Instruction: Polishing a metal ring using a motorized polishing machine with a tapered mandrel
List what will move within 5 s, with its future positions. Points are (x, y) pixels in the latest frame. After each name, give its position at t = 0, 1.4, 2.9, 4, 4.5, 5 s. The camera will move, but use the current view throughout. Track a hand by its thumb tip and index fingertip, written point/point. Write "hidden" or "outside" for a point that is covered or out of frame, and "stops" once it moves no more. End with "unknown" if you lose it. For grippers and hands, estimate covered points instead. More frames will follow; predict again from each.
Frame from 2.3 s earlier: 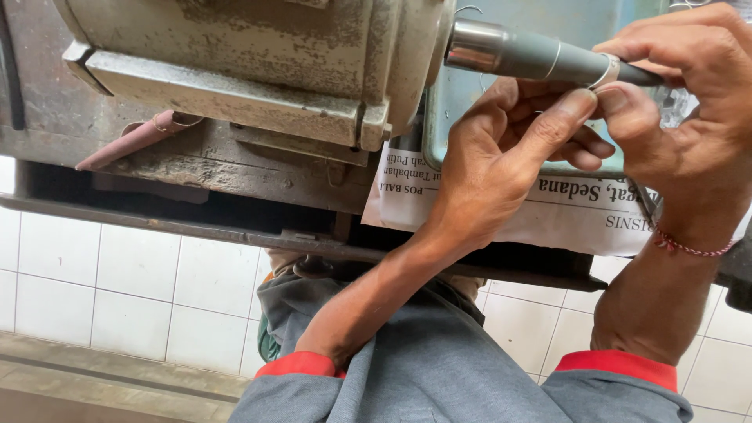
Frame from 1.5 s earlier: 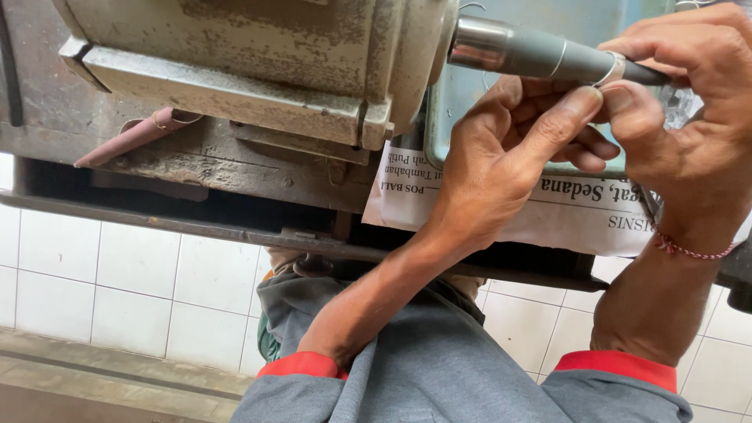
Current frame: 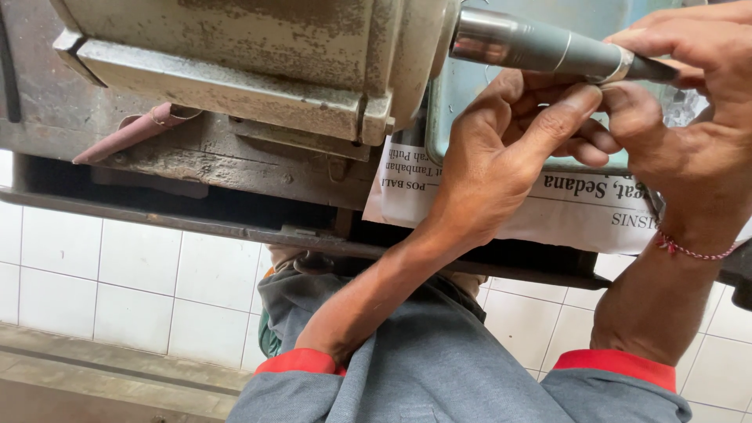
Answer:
left hand: (589, 97)/(605, 77) (597, 93)/(614, 69) (600, 93)/(616, 74) (599, 94)/(615, 65) (597, 92)/(608, 71) (599, 91)/(607, 72)
right hand: (615, 67)/(628, 44) (619, 65)/(600, 65) (626, 69)/(627, 47) (613, 66)/(596, 68) (613, 59)/(603, 65) (632, 68)/(637, 45)

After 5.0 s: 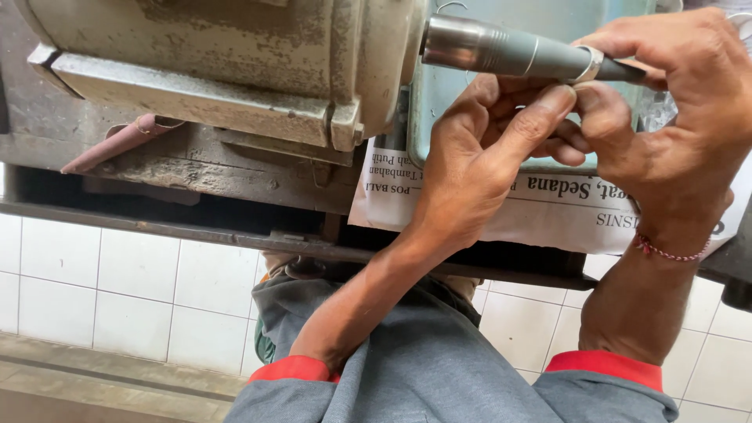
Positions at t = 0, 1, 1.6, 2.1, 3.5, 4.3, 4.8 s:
silver metal ring: (590, 65) (587, 65) (588, 64) (657, 68) (641, 123) (618, 121) (610, 117)
left hand: (563, 97)/(573, 78) (561, 98)/(573, 83) (564, 96)/(581, 72) (593, 131)/(605, 103) (580, 151)/(616, 124) (577, 144)/(589, 117) (571, 143)/(585, 114)
right hand: (598, 74)/(602, 51) (590, 78)/(584, 58) (588, 70)/(593, 51) (657, 76)/(658, 59) (640, 109)/(665, 103) (636, 123)/(643, 104) (633, 119)/(642, 109)

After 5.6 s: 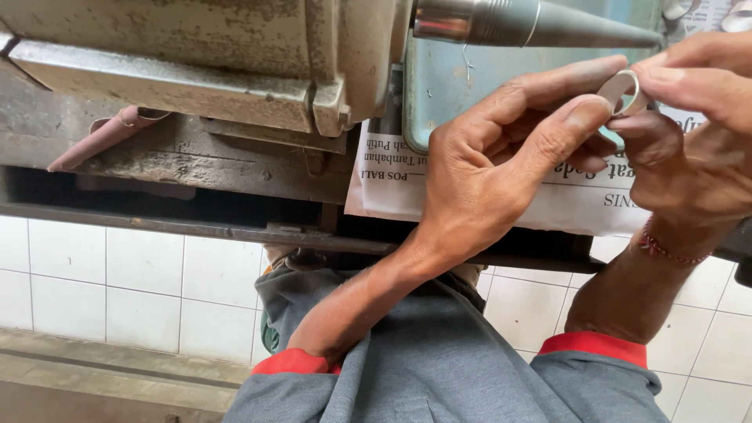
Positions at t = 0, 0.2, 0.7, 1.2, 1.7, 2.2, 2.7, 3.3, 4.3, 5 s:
silver metal ring: (623, 93) (620, 88) (632, 66) (643, 46) (612, 36) (600, 35) stops
left hand: (593, 113)/(609, 66) (590, 107)/(607, 69) (582, 101)/(605, 75) (579, 101)/(597, 70) (572, 98)/(586, 62) (569, 93)/(582, 63) stops

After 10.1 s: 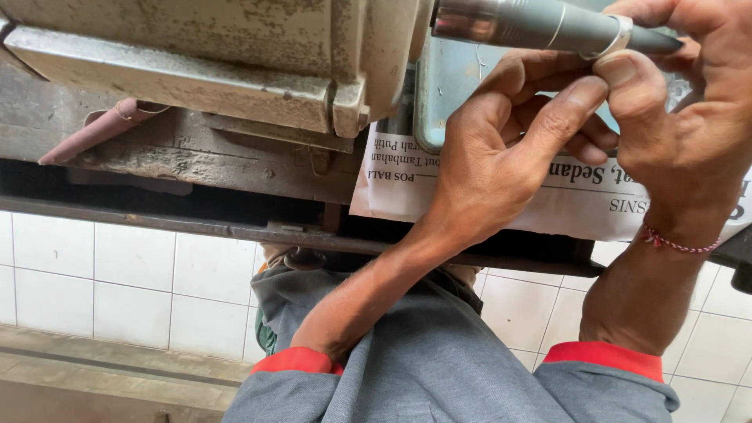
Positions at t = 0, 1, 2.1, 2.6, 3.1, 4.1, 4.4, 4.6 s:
silver metal ring: (617, 36) (616, 37) (705, 33) (648, 97) (644, 87) (655, 95) (654, 92) (648, 91)
left hand: (591, 90)/(594, 67) (591, 89)/(597, 63) (616, 120)/(631, 81) (607, 117)/(630, 83) (609, 121)/(624, 78) (603, 123)/(619, 83) (602, 125)/(619, 87) (597, 114)/(614, 74)
right hand: (625, 53)/(633, 25) (628, 52)/(632, 23) (700, 76)/(678, 79) (658, 98)/(684, 73) (646, 87)/(677, 73) (657, 90)/(685, 78) stops

